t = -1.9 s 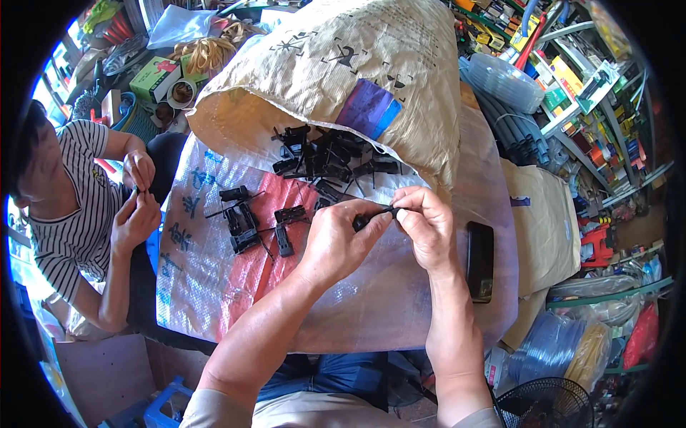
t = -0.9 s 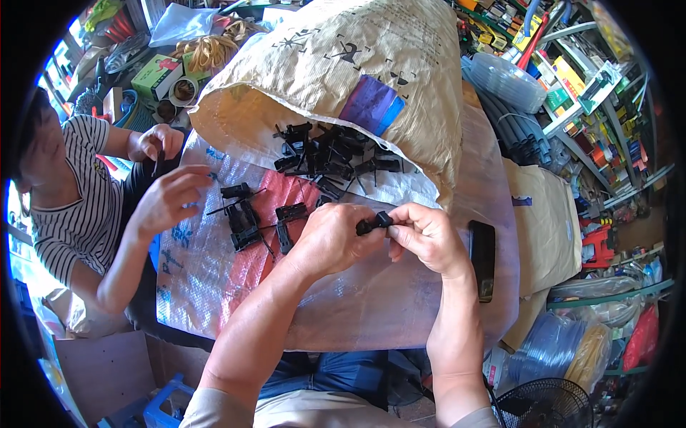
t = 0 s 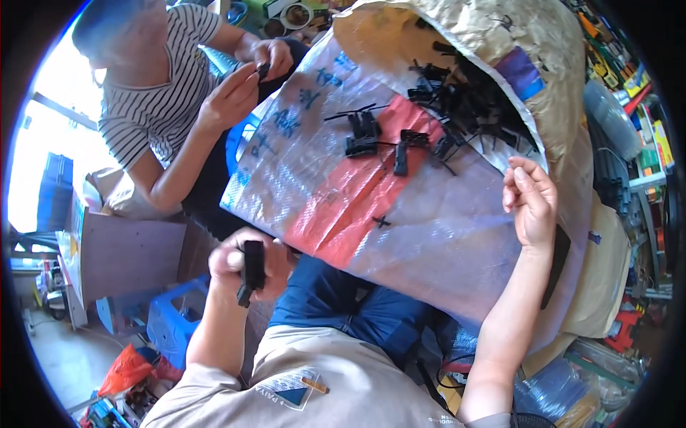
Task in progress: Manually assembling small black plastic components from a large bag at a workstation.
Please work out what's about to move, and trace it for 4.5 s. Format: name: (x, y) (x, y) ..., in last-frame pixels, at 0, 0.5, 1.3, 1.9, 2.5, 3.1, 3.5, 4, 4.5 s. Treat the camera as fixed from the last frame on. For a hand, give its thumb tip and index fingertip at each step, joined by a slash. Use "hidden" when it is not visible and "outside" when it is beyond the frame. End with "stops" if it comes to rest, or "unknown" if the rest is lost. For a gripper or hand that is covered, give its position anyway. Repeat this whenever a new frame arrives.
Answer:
black plastic component: hidden hidden (454, 136) (485, 173) (484, 140) (496, 174) (483, 167) (489, 165) (476, 156)
left hand: (233, 256)/(268, 268) (260, 235)/(265, 234) (456, 146)/(444, 130) (484, 185)/(485, 169) (478, 137)/(487, 140) (492, 165)/(491, 178) (494, 172)/(490, 167) (494, 166)/(492, 159) (478, 147)/(487, 141)
right hand: (522, 170)/(512, 161) (477, 176)/(479, 160) (473, 173)/(477, 169) (496, 184)/(492, 184) (490, 181)/(493, 175) (514, 172)/(507, 164) (506, 171)/(498, 165) (508, 173)/(502, 164) (514, 115)/(524, 120)

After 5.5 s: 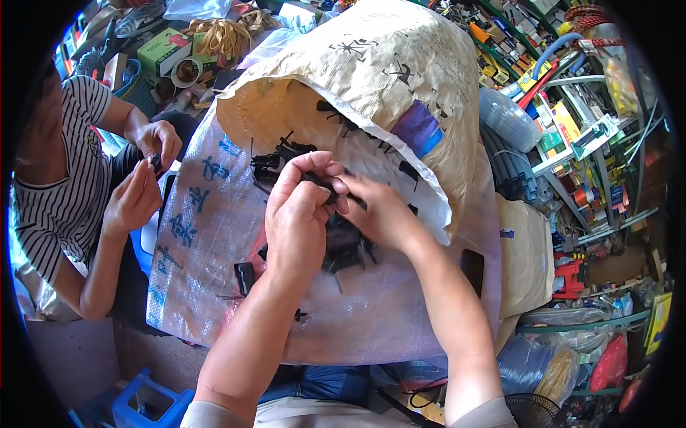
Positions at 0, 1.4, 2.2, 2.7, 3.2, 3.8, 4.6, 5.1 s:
pile of black plastic components: (334, 227) (335, 211) stops
black plastic component: hidden (417, 239) (390, 241) (395, 243) (404, 251) (396, 248) (347, 224) hidden
black plastic component: hidden hidden hidden hidden hidden hidden (402, 238) (412, 249)
left hand: (319, 192)/(328, 158) (415, 260)/(399, 233) (397, 252)/(396, 230) (401, 255)/(402, 237) (402, 235)/(404, 239) (405, 249)/(407, 243) (346, 189)/(356, 195) (411, 272)/(405, 238)
right hand: (340, 195)/(337, 176) (429, 240)/(430, 221) (408, 241)/(408, 255) (410, 254)/(411, 263) (425, 250)/(421, 241) (421, 251)/(417, 241) (414, 244)/(411, 233) (434, 227)/(424, 236)

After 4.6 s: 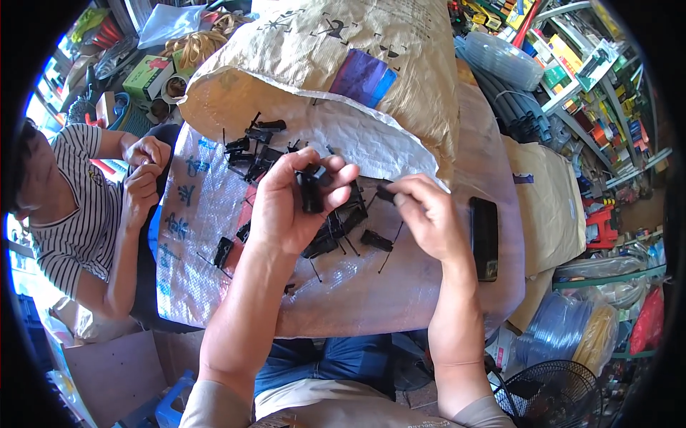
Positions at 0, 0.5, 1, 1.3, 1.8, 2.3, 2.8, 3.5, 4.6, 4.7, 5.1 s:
black plastic component: (386, 194) (398, 204) (385, 196) (381, 200) (390, 197) (374, 213) (350, 194) (332, 212) hidden hidden hidden
black plastic component: (376, 241) (376, 241) (376, 241) (376, 241) (376, 241) (376, 241) (376, 240) (401, 184) (371, 203) (371, 204) (384, 198)
left hand: (303, 152)/(316, 156) (396, 228)/(386, 192) (377, 204)/(379, 195) (380, 208)/(378, 202) (379, 198)/(380, 197) (379, 227)/(371, 208) (346, 182)/(361, 172) (339, 177)/(340, 174) (380, 204)/(380, 193) (380, 204)/(380, 195) (372, 189)/(380, 200)
right hand: (400, 199)/(396, 187) (417, 176)/(409, 188) (395, 201)/(391, 188) (393, 202)/(390, 196) (395, 207)/(393, 204) (389, 223)/(387, 220) (372, 244)/(372, 227) (422, 175)/(408, 182) (398, 199)/(392, 192) (399, 200)/(393, 193) (401, 205)/(395, 195)

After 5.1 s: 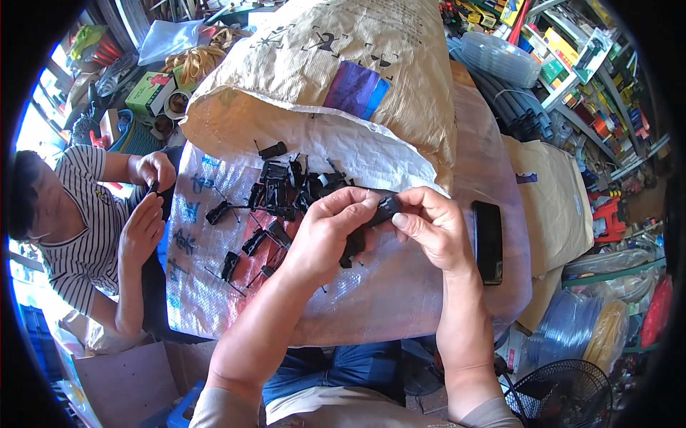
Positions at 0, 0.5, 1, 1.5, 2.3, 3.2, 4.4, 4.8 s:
black plastic component: (383, 209) (373, 220) (308, 204) (327, 221) hidden hidden (226, 353) hidden
black plastic component: hidden hidden (353, 220) (372, 186) (375, 212) (393, 214) (228, 349) hidden
left hand: (371, 200)/(379, 210) (374, 230)/(377, 204) (290, 164)/(315, 157) (336, 185)/(348, 176) (379, 222)/(381, 202) (392, 232)/(393, 212) (206, 336)/(217, 330) (193, 327)/(207, 322)
right hand: (400, 214)/(394, 205) (389, 227)/(385, 222) (382, 237)/(385, 234) (395, 210)/(393, 197) (403, 213)/(399, 203) (404, 215)/(405, 215) (402, 206)/(395, 206) (394, 211)/(388, 213)

